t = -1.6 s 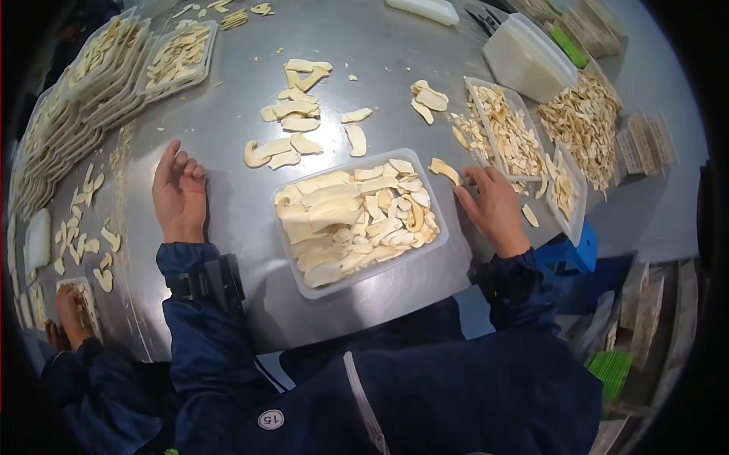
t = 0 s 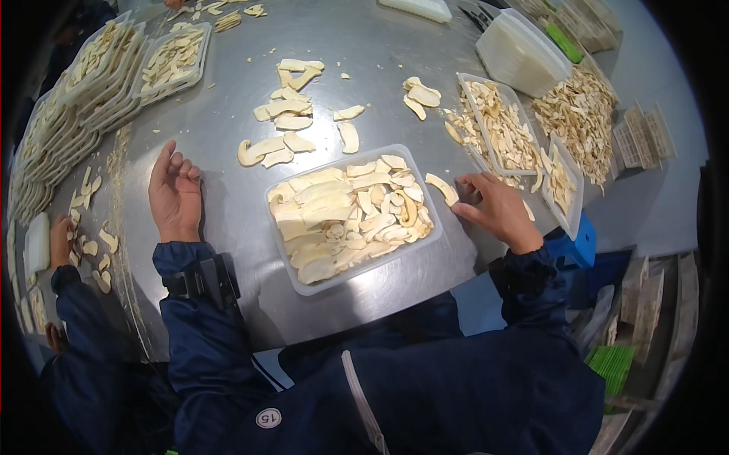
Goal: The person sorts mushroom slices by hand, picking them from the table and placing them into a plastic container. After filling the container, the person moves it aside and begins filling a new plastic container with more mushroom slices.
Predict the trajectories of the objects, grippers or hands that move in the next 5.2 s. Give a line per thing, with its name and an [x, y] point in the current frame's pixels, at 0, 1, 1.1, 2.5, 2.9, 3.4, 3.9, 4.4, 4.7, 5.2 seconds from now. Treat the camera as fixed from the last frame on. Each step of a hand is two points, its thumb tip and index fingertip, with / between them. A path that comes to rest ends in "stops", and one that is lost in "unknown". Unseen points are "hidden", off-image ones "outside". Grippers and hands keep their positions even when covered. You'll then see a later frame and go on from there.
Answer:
narrow curved mushroom slice: [442, 189] [338, 221] [337, 221] [333, 225] stops
broad long mushroom slice: [301, 66] [301, 66] [301, 66] [301, 66] [301, 66] [295, 65] [332, 75] [443, 181] stops
crescent mushroom slice: [294, 122] [294, 122] [294, 122] [289, 122] [326, 102] [328, 123] stops
left hand: [165, 152]/[172, 142] [171, 147]/[178, 138] [171, 147]/[178, 138] [175, 146]/[184, 137] [175, 146]/[184, 137] [175, 146]/[185, 138] [176, 148]/[185, 139] [170, 149]/[176, 141] [168, 149]/[175, 140] [184, 146]/[191, 138]
right hand: [458, 209]/[466, 188] [370, 231]/[376, 208] [369, 232]/[374, 209] [312, 109]/[310, 95] [353, 100]/[347, 97] [328, 72]/[308, 74] [342, 83]/[344, 79] [471, 172]/[459, 162] [453, 199]/[463, 181] [462, 202]/[465, 183]

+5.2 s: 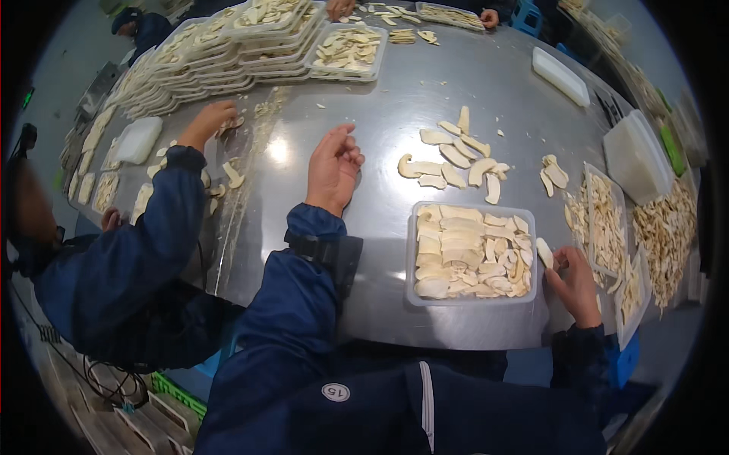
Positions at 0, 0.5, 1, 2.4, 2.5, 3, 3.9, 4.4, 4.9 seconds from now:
broad long mushroom slice: [544, 253] [546, 252] [550, 239] [456, 261] stops
hook-capped mushroom slice: [419, 167] [419, 167] [419, 167] [419, 167] [419, 167] [419, 167] [537, 169] [552, 256] [550, 245]
left hand: [342, 129]/[349, 125] [329, 124]/[335, 120] [335, 125]/[341, 121] [335, 125]/[340, 120] [335, 125]/[341, 120] [335, 127]/[342, 123] [338, 125]/[346, 121] [321, 127]/[329, 120] [324, 129]/[331, 123]
right hand: [552, 274]/[560, 258] [549, 259]/[566, 256] [553, 255]/[564, 236] [476, 278]/[476, 249] [476, 278]/[475, 249] [497, 211]/[495, 192] [544, 184]/[546, 181] [558, 277]/[566, 259] [555, 265]/[562, 251]

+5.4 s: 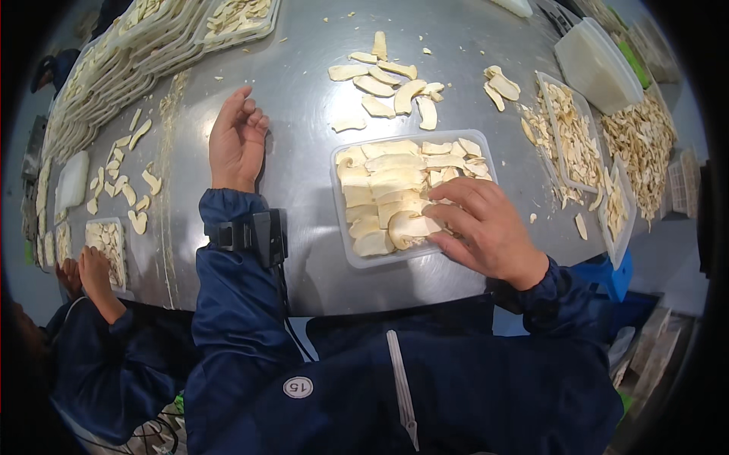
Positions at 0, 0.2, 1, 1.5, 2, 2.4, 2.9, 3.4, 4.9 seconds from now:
tapered flat mushroom slice: [379, 44] [379, 44] [379, 44] [379, 44] [379, 44] [379, 44] [416, 58] [518, 181] [517, 191]
right hand: [442, 236]/[438, 213] [438, 235]/[432, 211] [465, 161]/[461, 142] [420, 92]/[411, 87] [425, 92]/[417, 83] [425, 60]/[413, 57] [431, 60]/[427, 54] [539, 195]/[531, 186] [520, 204]/[529, 201]

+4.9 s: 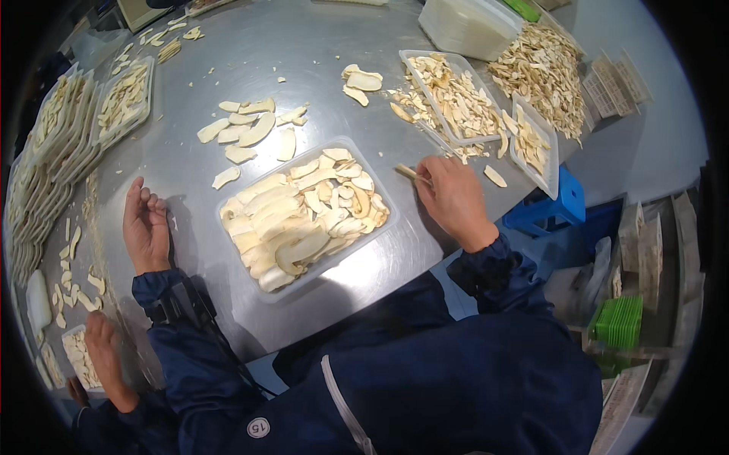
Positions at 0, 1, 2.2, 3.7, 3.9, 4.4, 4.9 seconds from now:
tapered flat mushroom slice: [410, 173] [391, 181] [292, 286] stops
short wide mushroom slice: [287, 143] [287, 143] [287, 143] [301, 138] [342, 120] [353, 142] [347, 138]
right hand: [418, 184]/[426, 177] [414, 194]/[417, 180] [352, 215]/[344, 199] [321, 135]/[314, 127] [358, 128]/[357, 118] [369, 147]/[372, 134] [343, 120]/[341, 114]

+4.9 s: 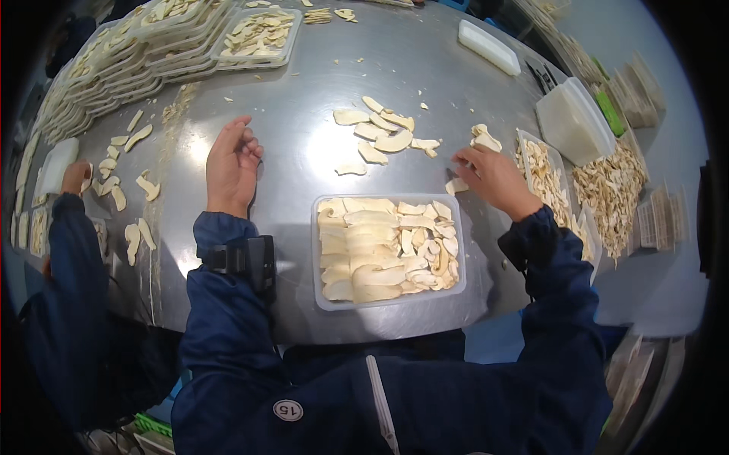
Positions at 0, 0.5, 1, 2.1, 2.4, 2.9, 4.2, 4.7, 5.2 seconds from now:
small mushroom slice: hidden [395, 118] [358, 110] [477, 208] [483, 216] [480, 206] [505, 174] [500, 160] hidden
right hand: [461, 169]/[460, 162] [405, 120]/[405, 114] [362, 120]/[354, 108] [485, 203]/[482, 199] [495, 220]/[498, 210] [488, 216]/[494, 210] [502, 179]/[503, 172] [499, 163]/[501, 156] [470, 186]/[468, 176]

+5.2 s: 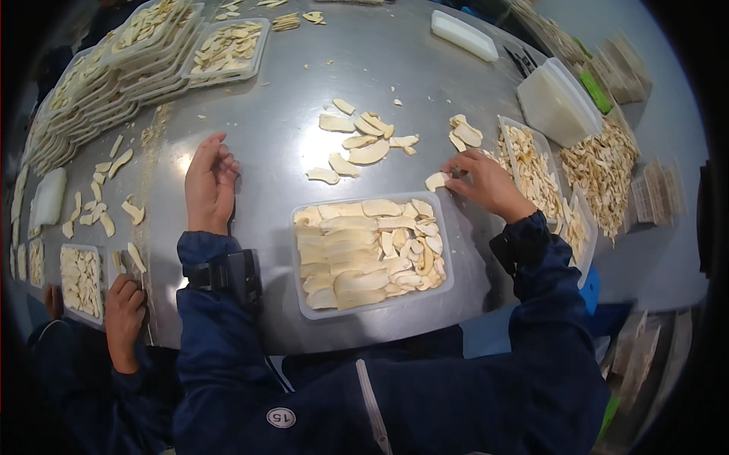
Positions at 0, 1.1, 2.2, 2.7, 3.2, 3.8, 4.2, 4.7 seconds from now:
T-shaped mushroom slice: [403, 142] [430, 134] [459, 233] [457, 233] [455, 240] [461, 235] [465, 230] [456, 228]
left hand: [215, 141]/[221, 133] [214, 142]/[220, 134] [200, 139]/[208, 133] [174, 252]/[173, 241] [212, 288]/[205, 277] [213, 311]/[213, 300] [205, 311]/[204, 299] [204, 301]/[203, 289]
right hand: [453, 179]/[450, 169] [432, 148]/[428, 141] [476, 243]/[478, 226] [469, 249]/[468, 233] [471, 253]/[469, 235] [460, 246]/[472, 230] [468, 246]/[478, 230] [464, 241]/[471, 237]

